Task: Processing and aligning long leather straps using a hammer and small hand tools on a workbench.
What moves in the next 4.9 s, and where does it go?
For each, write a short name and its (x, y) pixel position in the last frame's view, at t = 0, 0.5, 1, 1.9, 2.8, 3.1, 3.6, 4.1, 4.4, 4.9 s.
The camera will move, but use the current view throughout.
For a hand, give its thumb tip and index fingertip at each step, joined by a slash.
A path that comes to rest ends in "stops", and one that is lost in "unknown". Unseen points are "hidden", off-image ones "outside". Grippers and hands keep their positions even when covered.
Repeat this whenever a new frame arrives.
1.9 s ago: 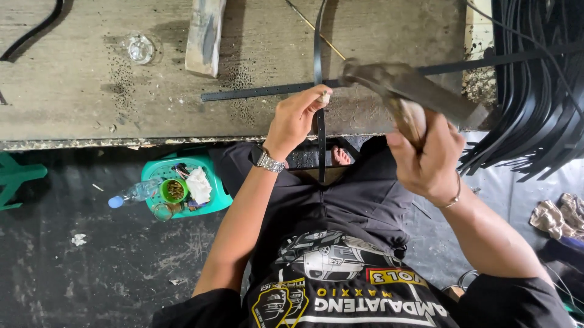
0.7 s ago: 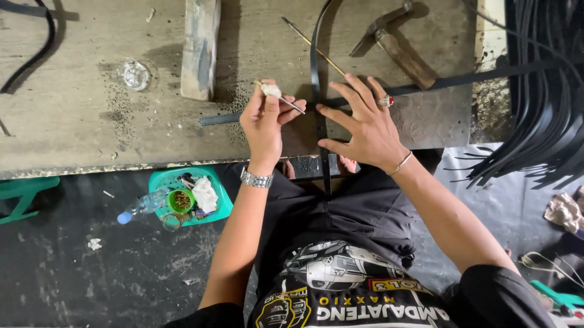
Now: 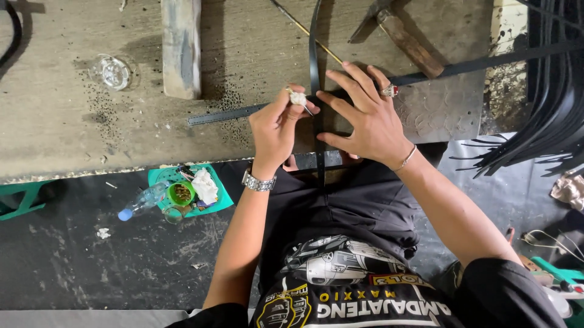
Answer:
wooden-handled hammer: (400, 35) (400, 35) (400, 35) (392, 59) (405, 42) (408, 38) stops
small metal punch with white wrapped top: (299, 100) (307, 101) (312, 106) (318, 113) (318, 118) (314, 116) (288, 100) (288, 102) (273, 101) (303, 105)
long black leather strap: (313, 55) (313, 56) (313, 57) (308, 66) (308, 66) (308, 66) (308, 68) (310, 66) stops
left hand: (298, 104)/(302, 88) (307, 105)/(311, 92) (308, 108)/(313, 93) (314, 116)/(323, 108) (319, 121)/(323, 110) (314, 118)/(320, 108) (283, 102)/(283, 83) (283, 104)/(285, 87) (269, 104)/(273, 89) (305, 107)/(307, 91)
right hand: (313, 133)/(317, 96) (317, 134)/(321, 97) (318, 135)/(317, 95) (389, 82)/(409, 84) (403, 69)/(421, 57) (331, 117)/(333, 81) (311, 140)/(313, 105) (311, 138)/(315, 107) (311, 137)/(314, 104) (311, 135)/(315, 101)

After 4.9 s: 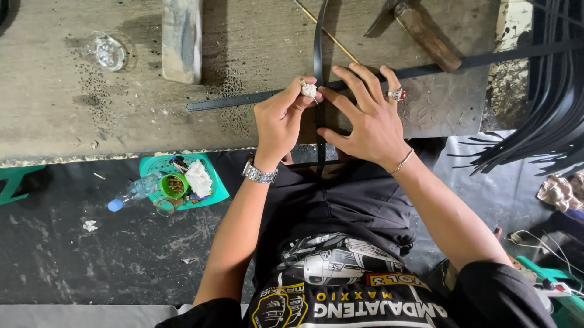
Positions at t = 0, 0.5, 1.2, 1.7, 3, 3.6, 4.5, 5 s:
wooden-handled hammer: (418, 27) (418, 27) (418, 27) (418, 27) (406, 52) (386, 83) (427, 17) (427, 17)
small metal punch with white wrapped top: (309, 92) (315, 97) (309, 89) (310, 90) (324, 101) (327, 106) (309, 93) (287, 85)
left hand: (312, 94)/(314, 78) (316, 98)/(322, 86) (302, 90)/(304, 72) (302, 90)/(305, 73) (323, 105)/(326, 91) (326, 112)/(331, 99) (309, 96)/(310, 80) (282, 89)/(280, 67)
right hand: (316, 125)/(321, 90) (314, 126)/(323, 93) (316, 129)/(321, 94) (316, 129)/(321, 94) (400, 85)/(419, 84) (385, 119)/(403, 116) (312, 124)/(321, 91) (311, 132)/(316, 90)

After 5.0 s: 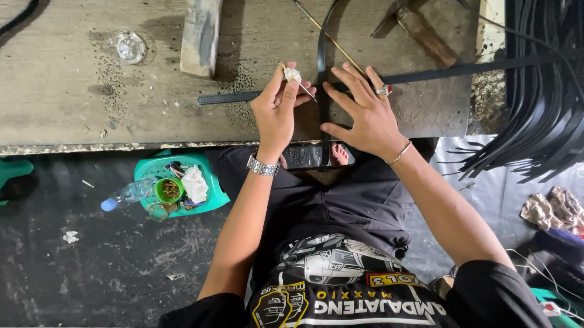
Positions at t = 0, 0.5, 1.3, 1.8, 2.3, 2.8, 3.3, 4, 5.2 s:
wooden-handled hammer: (418, 29) (418, 29) (418, 29) (418, 29) (418, 29) (416, 28) (403, 47) (366, 100) (407, 52)
small metal punch with white wrapped top: (297, 79) (314, 82) (317, 81) (318, 84) (325, 91) (327, 94) (326, 95) (330, 98) (315, 87)
long black leather strap: (321, 47) (323, 46) (323, 38) (327, 28) (325, 35) (323, 44) (323, 44) (323, 44) (332, 13)
left hand: (292, 82)/(291, 63) (312, 86)/(315, 69) (317, 84)/(321, 68) (318, 87)/(320, 72) (324, 94)/(330, 81) (323, 99)/(332, 84) (322, 99)/(330, 84) (328, 98)/(334, 86) (316, 98)/(312, 83)
right hand: (316, 126)/(323, 86) (317, 125)/(324, 86) (317, 124)/(325, 84) (320, 125)/(327, 85) (319, 124)/(329, 90) (416, 48)/(435, 30) (407, 69)/(417, 82) (374, 126)/(383, 117) (322, 116)/(329, 94)

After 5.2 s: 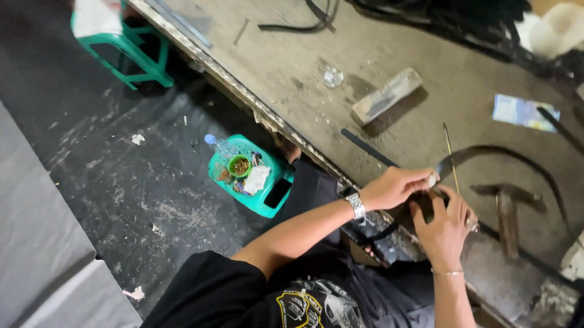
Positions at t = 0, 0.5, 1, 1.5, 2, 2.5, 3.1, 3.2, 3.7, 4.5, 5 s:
small metal punch with white wrapped top: (432, 179) (418, 153) (412, 144) (418, 144) (429, 163) (430, 159) (430, 154) stops
long black leather strap: (474, 151) (472, 152) (460, 158) (463, 163) (469, 157) (498, 120) (506, 57) (481, 74) outside hidden hidden
left hand: (426, 187)/(430, 177) (417, 158)/(423, 156) (409, 144)/(416, 145) (418, 147)/(423, 143) (421, 166)/(435, 162) (474, 113)/(502, 131) (498, 58)/(495, 62) (472, 53)/(489, 47) outside (418, 162)/(426, 159) (415, 169)/(422, 165)
right hand: (411, 204)/(429, 195) (412, 202)/(433, 187) (425, 200)/(437, 191) (443, 209)/(446, 208) (442, 207)/(454, 207) (475, 201)/(478, 195) (527, 177)/(567, 158) (527, 159)/(564, 136) (563, 1)/outside (460, 197)/(470, 184) (468, 221)/(478, 211)

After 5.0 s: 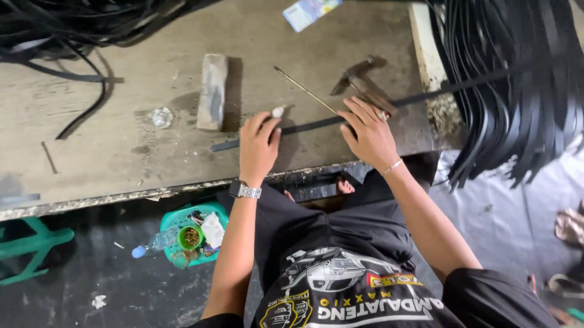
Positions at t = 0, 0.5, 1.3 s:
left hand: (277, 127)/(277, 120) (268, 124)/(264, 111) (280, 128)/(288, 125)
right hand: (342, 124)/(340, 112) (344, 121)/(345, 110) (354, 112)/(355, 106)

